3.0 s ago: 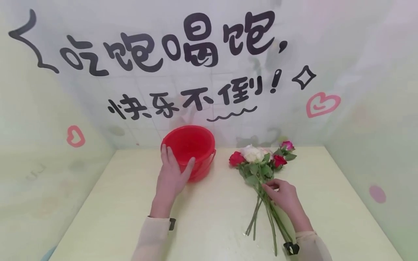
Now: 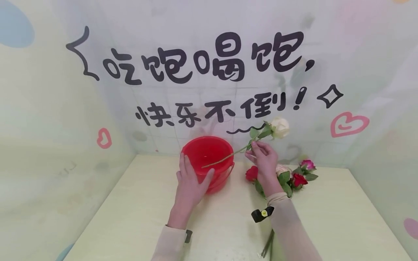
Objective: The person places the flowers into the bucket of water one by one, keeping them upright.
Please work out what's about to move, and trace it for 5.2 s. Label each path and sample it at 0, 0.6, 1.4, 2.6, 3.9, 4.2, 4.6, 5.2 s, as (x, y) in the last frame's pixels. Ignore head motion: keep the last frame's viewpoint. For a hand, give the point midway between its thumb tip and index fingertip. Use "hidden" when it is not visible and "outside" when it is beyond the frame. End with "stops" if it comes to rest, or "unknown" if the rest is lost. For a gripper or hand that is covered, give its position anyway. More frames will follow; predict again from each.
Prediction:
cream rose: (255, 141) (246, 143) (238, 142) stops
large red rose: (261, 189) (261, 189) (261, 189) (261, 189) (261, 189) (261, 189) (261, 189) (270, 196)
right hand: (247, 142) (237, 145) (230, 144) (227, 146) (275, 167) (281, 191) (270, 201) (264, 199)

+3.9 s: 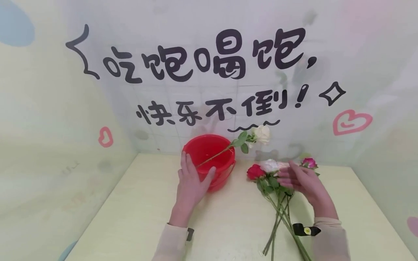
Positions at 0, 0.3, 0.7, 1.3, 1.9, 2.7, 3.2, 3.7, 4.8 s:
large red rose: (268, 195) (268, 195) (268, 195) (272, 195) (284, 177) (300, 142) (293, 124) (265, 128) (242, 143)
right hand: (277, 165) (282, 190) (271, 200) (265, 198) (276, 181) (286, 143) (279, 124) (254, 128) (233, 144)

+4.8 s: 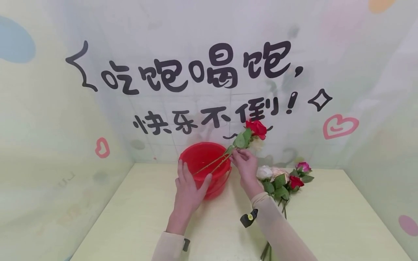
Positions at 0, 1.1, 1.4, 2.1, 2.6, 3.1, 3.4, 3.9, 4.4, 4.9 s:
white rose: (273, 196) (273, 196) (273, 196) (273, 196) (273, 196) (273, 196) (273, 196) (274, 196) (277, 185) (292, 155)
right hand: (228, 150) (233, 157) (236, 160) (271, 183) (277, 200) (277, 200) (269, 201) (270, 199) (270, 186) (281, 158)

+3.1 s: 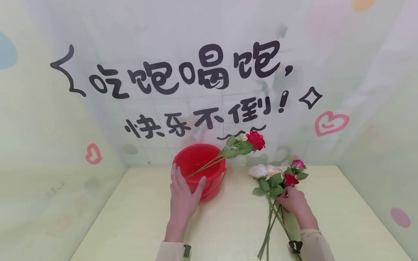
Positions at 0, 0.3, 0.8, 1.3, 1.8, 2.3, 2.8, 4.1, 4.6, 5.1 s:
white rose: (268, 196) (268, 196) (269, 195) (271, 184) (285, 154) (288, 136) (265, 139) (234, 145) (230, 146) (229, 146)
right hand: (273, 199) (264, 200) (266, 198) (265, 186) (274, 157) (277, 135) (255, 139) (225, 148) (220, 152) (221, 153)

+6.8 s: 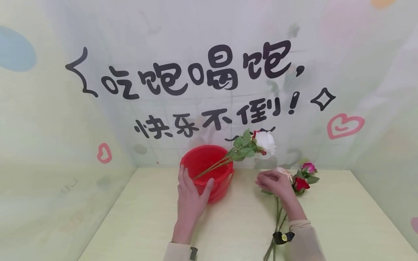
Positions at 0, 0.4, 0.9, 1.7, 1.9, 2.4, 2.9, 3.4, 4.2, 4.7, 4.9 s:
pale pink rose: (278, 199) (278, 199) (278, 199) (278, 199) (276, 198) (275, 194) (284, 179) (294, 168) (308, 141) (291, 126) (280, 126)
right hand: (253, 175) (276, 183) (276, 196) (270, 201) (271, 201) (267, 195) (275, 179) (286, 167) (294, 141) (273, 127) (261, 129)

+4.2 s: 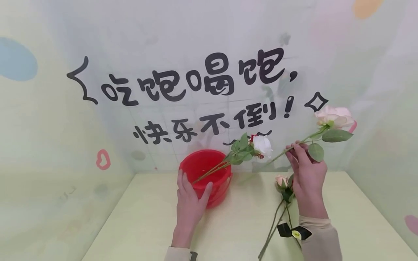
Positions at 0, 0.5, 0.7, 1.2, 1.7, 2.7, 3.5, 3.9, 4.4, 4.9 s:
pale pink rose: (302, 142) (285, 129) (275, 129) (252, 137) (241, 145) (235, 149) (234, 153) stops
right hand: (289, 143) (269, 130) (257, 132) (238, 140) (229, 148) (224, 156) (225, 160) (226, 160) (228, 164) (237, 169)

